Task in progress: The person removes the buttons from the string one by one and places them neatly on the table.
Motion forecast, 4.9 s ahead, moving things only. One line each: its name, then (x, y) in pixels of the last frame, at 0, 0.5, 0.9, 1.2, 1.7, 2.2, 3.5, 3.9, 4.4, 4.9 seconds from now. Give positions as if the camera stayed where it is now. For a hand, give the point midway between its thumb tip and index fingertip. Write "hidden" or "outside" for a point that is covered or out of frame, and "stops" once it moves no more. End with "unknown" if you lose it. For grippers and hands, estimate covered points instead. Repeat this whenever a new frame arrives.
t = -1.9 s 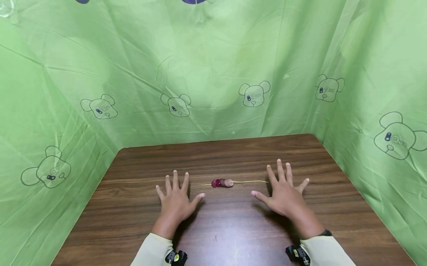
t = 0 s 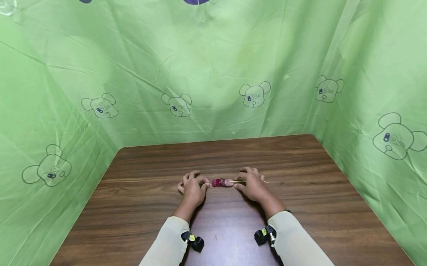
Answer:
yellow string with threaded buttons: (225, 183) (226, 183) (226, 183) (227, 182) (230, 179) (230, 181) (233, 183) stops
dark red button: (213, 183) (214, 183) (216, 183) (217, 182) (220, 180) (222, 181) (227, 183) (228, 181) stops
left hand: (207, 187) (206, 186) (206, 185) (208, 183) (211, 182) (213, 183) (219, 184) (216, 182) (213, 182) (212, 183)
right hand: (234, 185) (235, 185) (236, 184) (237, 181) (239, 177) (238, 177) (226, 187) (227, 185) stops

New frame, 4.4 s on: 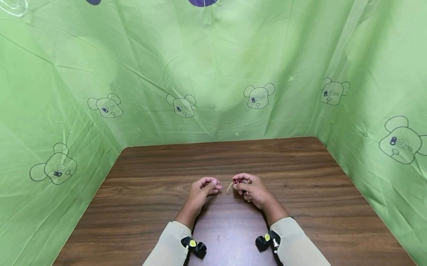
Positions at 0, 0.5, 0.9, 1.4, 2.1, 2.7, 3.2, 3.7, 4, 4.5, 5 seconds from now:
dark red button: (234, 181) (234, 181) (235, 181) (235, 181) (235, 182) (234, 183) (233, 185) (233, 186) (234, 187) (232, 189) (230, 190)
left hand: (216, 183) (216, 184) (216, 185) (216, 185) (217, 186) (217, 186) (219, 187) (222, 188) (225, 189) (230, 193) (230, 194)

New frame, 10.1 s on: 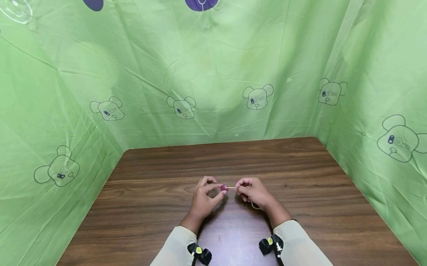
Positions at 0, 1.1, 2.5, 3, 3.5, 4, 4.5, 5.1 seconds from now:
dark red button: (223, 188) (218, 188) (209, 182) stops
left hand: (223, 191) (217, 190) (208, 184) stops

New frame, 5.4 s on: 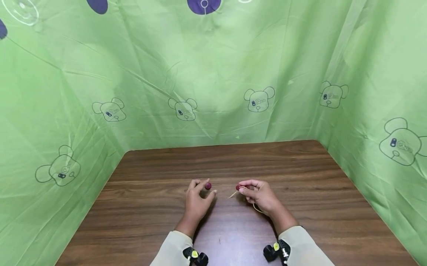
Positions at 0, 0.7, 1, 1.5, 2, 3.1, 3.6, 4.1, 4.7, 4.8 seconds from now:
dark red button: (239, 188) (239, 187) (239, 186) (237, 187) (233, 190) (230, 197) (228, 195) (226, 194) (222, 191) (221, 190)
left hand: (211, 187) (221, 191) (220, 191) (222, 191) (226, 195) (230, 201) (228, 199) (227, 197) (222, 193) (221, 193)
right hand: (238, 190) (238, 190) (238, 189) (237, 190) (234, 193) (230, 199) (232, 197) (234, 196) (237, 192) (238, 192)

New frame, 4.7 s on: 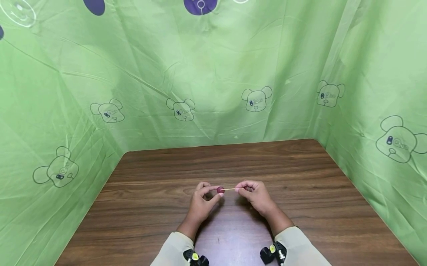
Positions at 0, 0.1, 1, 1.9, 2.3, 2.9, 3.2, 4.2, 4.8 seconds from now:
left hand: (221, 193) (220, 193) (216, 189) (218, 186) stops

